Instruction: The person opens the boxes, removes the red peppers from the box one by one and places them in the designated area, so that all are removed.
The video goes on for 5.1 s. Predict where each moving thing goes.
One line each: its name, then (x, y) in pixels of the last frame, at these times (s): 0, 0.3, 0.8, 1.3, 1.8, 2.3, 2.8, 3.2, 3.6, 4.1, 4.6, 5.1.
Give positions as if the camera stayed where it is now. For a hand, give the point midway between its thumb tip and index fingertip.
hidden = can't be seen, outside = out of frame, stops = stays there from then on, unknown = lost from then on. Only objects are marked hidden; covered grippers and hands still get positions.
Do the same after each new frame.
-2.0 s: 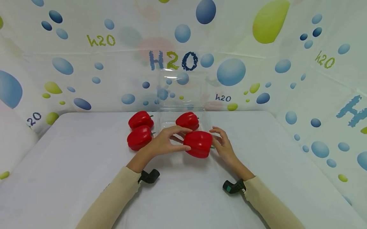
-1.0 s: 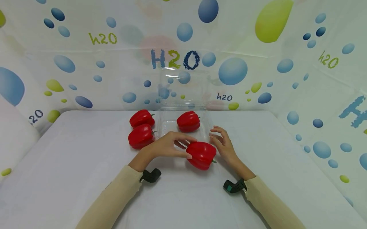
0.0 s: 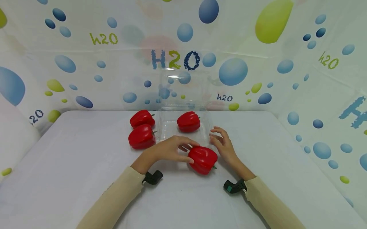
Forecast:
left hand: (190, 154) (190, 154) (190, 155) (190, 154) (188, 148) (185, 141) (182, 134) (182, 132) (184, 129) (185, 126) (185, 122) (183, 120)

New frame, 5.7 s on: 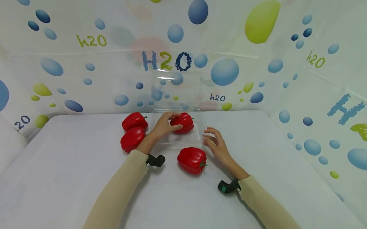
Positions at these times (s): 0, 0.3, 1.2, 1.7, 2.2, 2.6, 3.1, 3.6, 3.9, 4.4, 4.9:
red bell pepper: (182, 123) (182, 123) (183, 124) (185, 123) (186, 122) (187, 122) (184, 122) (181, 123) (180, 124) (178, 127) (176, 129)
left hand: (174, 121) (173, 121) (174, 122) (176, 122) (177, 122) (177, 122) (173, 123) (170, 126) (169, 127) (166, 130) (164, 133)

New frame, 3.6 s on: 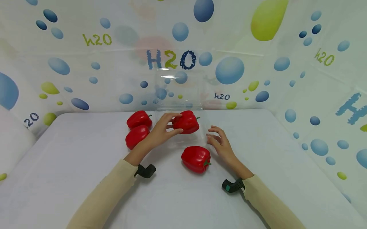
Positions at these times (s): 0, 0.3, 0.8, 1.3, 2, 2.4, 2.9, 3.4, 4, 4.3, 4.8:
red bell pepper: (186, 122) (184, 123) (182, 125) (181, 128) (179, 132) (178, 134) (176, 137) (173, 140) (169, 146) (167, 149) (165, 155)
left hand: (175, 124) (173, 126) (171, 129) (169, 131) (166, 136) (165, 137) (164, 141) (161, 144) (157, 150) (155, 154) (152, 158)

